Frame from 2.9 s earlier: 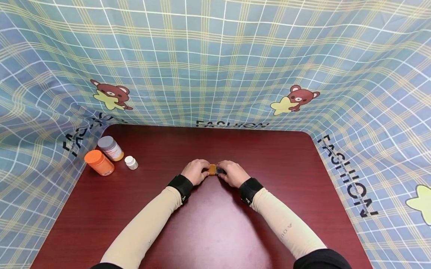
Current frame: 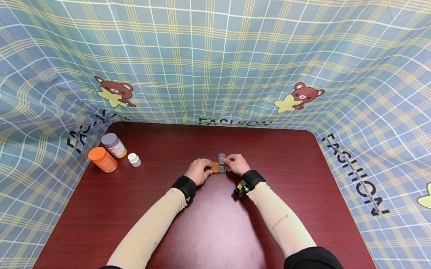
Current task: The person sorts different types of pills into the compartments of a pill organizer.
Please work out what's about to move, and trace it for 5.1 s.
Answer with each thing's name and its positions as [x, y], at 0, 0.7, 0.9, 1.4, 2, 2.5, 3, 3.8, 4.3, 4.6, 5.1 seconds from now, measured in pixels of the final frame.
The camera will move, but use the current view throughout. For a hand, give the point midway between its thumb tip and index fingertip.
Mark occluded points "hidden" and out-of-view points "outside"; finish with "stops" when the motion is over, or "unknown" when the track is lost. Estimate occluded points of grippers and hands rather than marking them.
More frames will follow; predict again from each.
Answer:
small white pill bottle: [135, 161] [135, 161] [134, 160] [134, 159] [138, 159] [165, 147] [204, 150] [215, 153] stops
white bottle cap: [132, 157] [132, 157] [132, 157] [133, 156] [137, 155] [164, 143] [204, 145] [214, 150] stops
left hand: [212, 169] [165, 146] [142, 146] [134, 155] [140, 156] [169, 146] [207, 149] [215, 147] [215, 148] [214, 148] [211, 147]
right hand: [225, 162] [224, 163] [224, 163] [224, 163] [225, 162] [223, 151] [208, 152] [212, 155] [211, 156] stops

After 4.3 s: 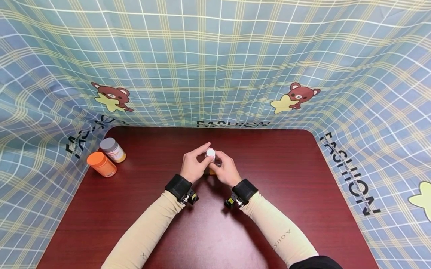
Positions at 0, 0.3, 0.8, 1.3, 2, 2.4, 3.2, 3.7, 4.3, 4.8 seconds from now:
white bottle cap: [210, 152] [209, 153] [211, 154] [210, 156] [210, 155] [210, 155] [209, 154] [207, 152] [192, 147] [177, 161]
left hand: [211, 150] [211, 150] [207, 149] [210, 151] [210, 151] [208, 151] [207, 151] [207, 153] [192, 145] [179, 156]

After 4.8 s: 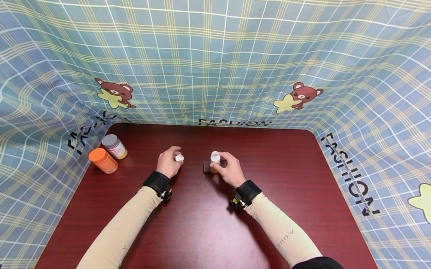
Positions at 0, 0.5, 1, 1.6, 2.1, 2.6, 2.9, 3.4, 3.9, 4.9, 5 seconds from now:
small white pill bottle: [215, 158] [215, 160] [216, 160] [223, 160] [230, 164] [231, 164] [230, 162] [225, 162] stops
white bottle cap: [179, 158] [176, 168] stops
left hand: [181, 154] [177, 165] [178, 164] [210, 168] [216, 177] stops
right hand: [212, 161] [212, 162] [213, 162] [224, 163] [230, 167] [232, 167] [232, 164] [229, 162] [223, 165] stops

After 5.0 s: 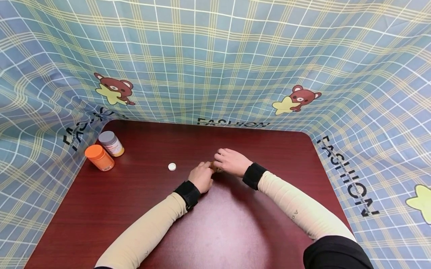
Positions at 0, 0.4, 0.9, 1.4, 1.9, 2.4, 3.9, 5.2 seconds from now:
small white pill bottle: [223, 159] [224, 159] [232, 152] [231, 154] [230, 155] [230, 156] [225, 158] [218, 158]
white bottle cap: [172, 167] [172, 167] [172, 167] [172, 167] [172, 167] hidden [196, 154] [217, 154]
left hand: [212, 178] [213, 178] [213, 177] [214, 178] [214, 177] [187, 163] [198, 153] [218, 153]
right hand: [219, 164] [228, 159] [231, 153] [230, 155] [230, 157] [230, 158] [224, 161] [217, 161]

